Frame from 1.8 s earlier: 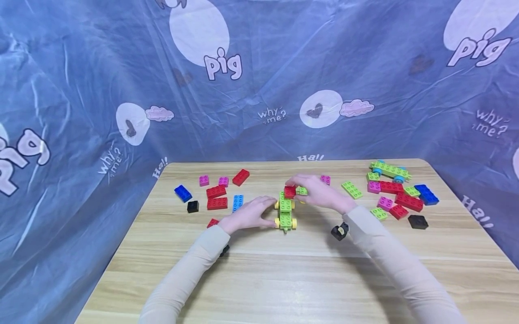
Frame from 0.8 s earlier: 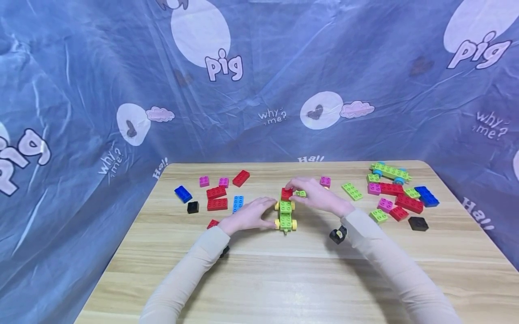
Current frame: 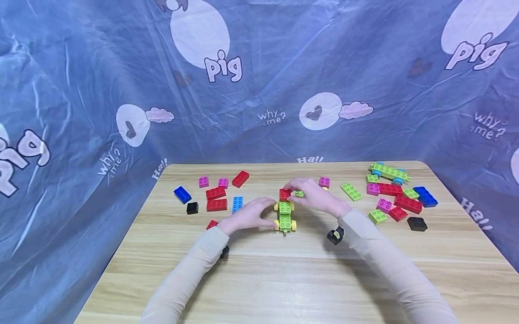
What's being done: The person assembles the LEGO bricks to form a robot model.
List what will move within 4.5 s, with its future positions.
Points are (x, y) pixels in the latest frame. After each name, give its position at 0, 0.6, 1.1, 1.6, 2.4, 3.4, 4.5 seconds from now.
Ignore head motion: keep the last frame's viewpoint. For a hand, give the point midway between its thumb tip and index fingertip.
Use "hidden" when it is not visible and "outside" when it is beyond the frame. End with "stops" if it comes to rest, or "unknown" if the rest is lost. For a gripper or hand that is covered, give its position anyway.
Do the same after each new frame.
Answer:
left hand: (281, 215) (286, 206) stops

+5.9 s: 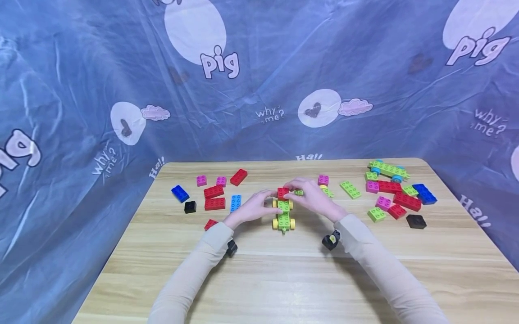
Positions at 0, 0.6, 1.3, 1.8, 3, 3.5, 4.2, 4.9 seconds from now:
green brick car with yellow wheels and raised green block: (284, 215) (283, 215) (283, 216) (284, 215) (282, 210) (279, 204) (277, 199) (275, 194)
small red square brick: (282, 193) (282, 193) (282, 193) (283, 194) (280, 190) (277, 184) (275, 180) (274, 175)
flat green car base with yellow wheels: (300, 193) (300, 193) (300, 193) (300, 193) (318, 198) (320, 204) (317, 214) (312, 220)
left hand: (287, 203) (287, 203) (285, 204) (284, 210) (281, 210) (278, 206) (275, 200) (274, 195)
right hand: (289, 193) (289, 193) (291, 192) (306, 189) (324, 202) (328, 207) (324, 216) (325, 217)

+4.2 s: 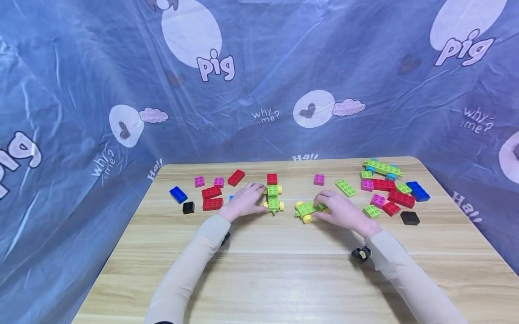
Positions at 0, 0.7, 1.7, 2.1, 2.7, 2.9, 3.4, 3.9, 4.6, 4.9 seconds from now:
flat green car base with yellow wheels: (310, 210) (306, 216) (302, 217) (300, 217) (300, 215) (300, 215) (298, 218) (301, 221) stops
left hand: (272, 200) (271, 195) (271, 191) (271, 193) (273, 199) (279, 205) (290, 215) (298, 222) stops
right hand: (319, 214) (321, 215) (314, 222) (313, 223) (314, 222) (312, 222) (311, 220) (313, 223) (315, 217) (324, 194)

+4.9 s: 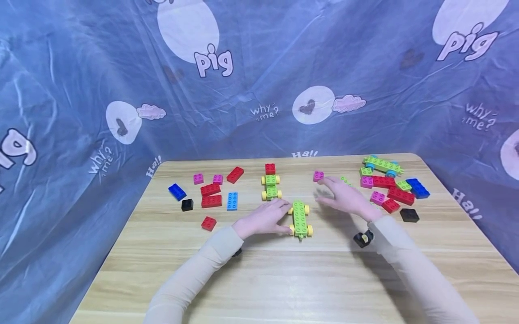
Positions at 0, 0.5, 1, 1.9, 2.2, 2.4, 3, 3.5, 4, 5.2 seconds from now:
small pink square brick: (318, 176) (318, 176) (318, 180) (318, 184) (317, 184) (316, 186) (314, 192) (310, 200) (306, 206) (302, 209)
right hand: (323, 192) (326, 180) (326, 184) (326, 187) (325, 187) (324, 188) (322, 193) (317, 202) (314, 208) (308, 211)

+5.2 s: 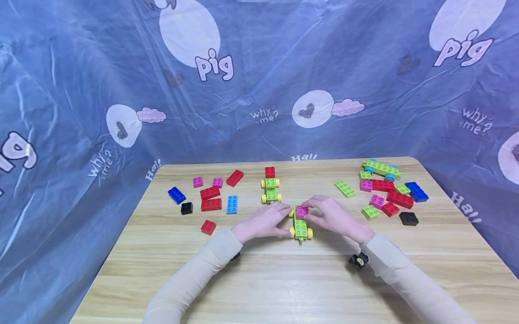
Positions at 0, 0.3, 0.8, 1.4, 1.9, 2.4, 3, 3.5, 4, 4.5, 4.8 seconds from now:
right hand: (308, 214) (307, 214) (307, 213) (306, 214) (306, 214) (305, 214) (306, 214) (307, 213) (327, 195) (345, 191) (346, 193)

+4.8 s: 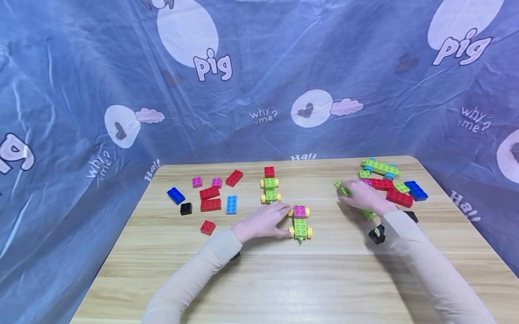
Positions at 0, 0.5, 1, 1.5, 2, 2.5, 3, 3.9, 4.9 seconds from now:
lime green rectangular plate: (341, 188) (340, 191) (339, 193) (336, 196) (335, 196) (328, 198) (321, 199) (308, 208) (301, 210)
right hand: (346, 193) (345, 197) (345, 196) (344, 199) (342, 199) (337, 198) (329, 202) (317, 210) (310, 212)

